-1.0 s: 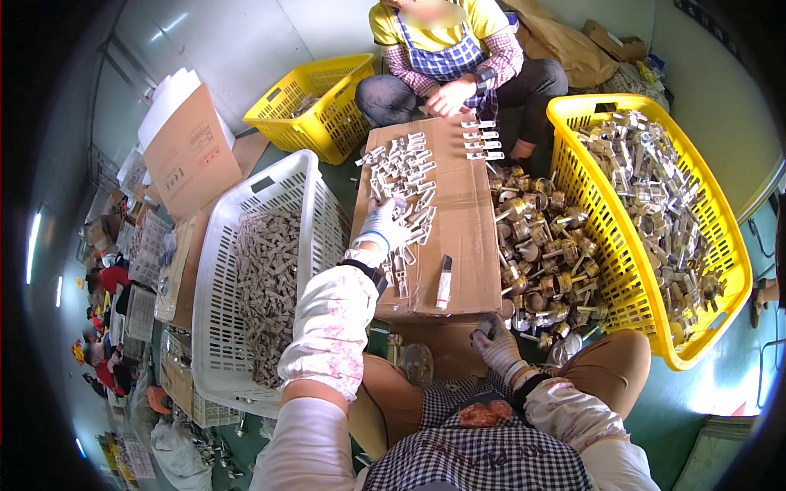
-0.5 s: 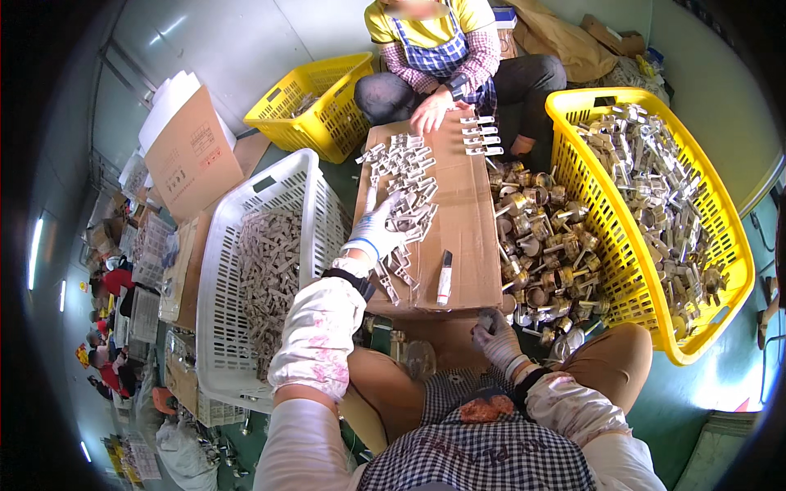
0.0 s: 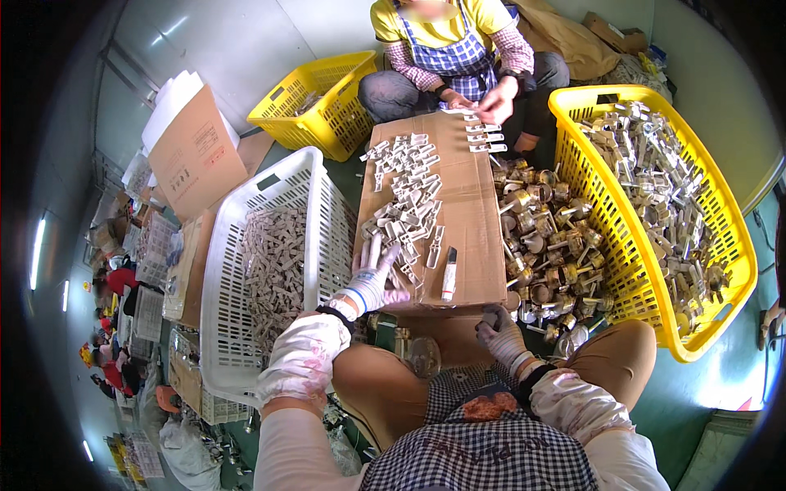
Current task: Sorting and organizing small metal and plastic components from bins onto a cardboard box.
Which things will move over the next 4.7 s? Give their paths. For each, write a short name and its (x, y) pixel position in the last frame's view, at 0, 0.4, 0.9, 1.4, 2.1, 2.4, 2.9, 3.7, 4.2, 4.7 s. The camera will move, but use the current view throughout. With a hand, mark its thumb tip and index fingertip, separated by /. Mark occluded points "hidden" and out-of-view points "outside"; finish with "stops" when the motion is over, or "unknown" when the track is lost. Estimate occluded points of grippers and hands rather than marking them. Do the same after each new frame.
round brass-coloured metal component: (490, 320) (492, 321) (486, 319) (486, 318) (508, 304) stops
left hand: (407, 298)/(395, 242) (441, 270)/(445, 238) (374, 220)/(344, 213) (470, 298)/(469, 298) (501, 314)/(502, 309) (501, 312)/(499, 305) (502, 311)/(500, 302) (503, 316)/(496, 308) (503, 310)/(502, 304) (499, 309)/(498, 305)
right hand: (483, 325)/(486, 312) (483, 328)/(488, 313) (482, 324)/(485, 308) (480, 325)/(486, 306) (490, 326)/(501, 312) (483, 345)/(487, 336) (453, 383)/(470, 363) (461, 362)/(465, 358) (466, 378)/(466, 369) (469, 381)/(464, 370)

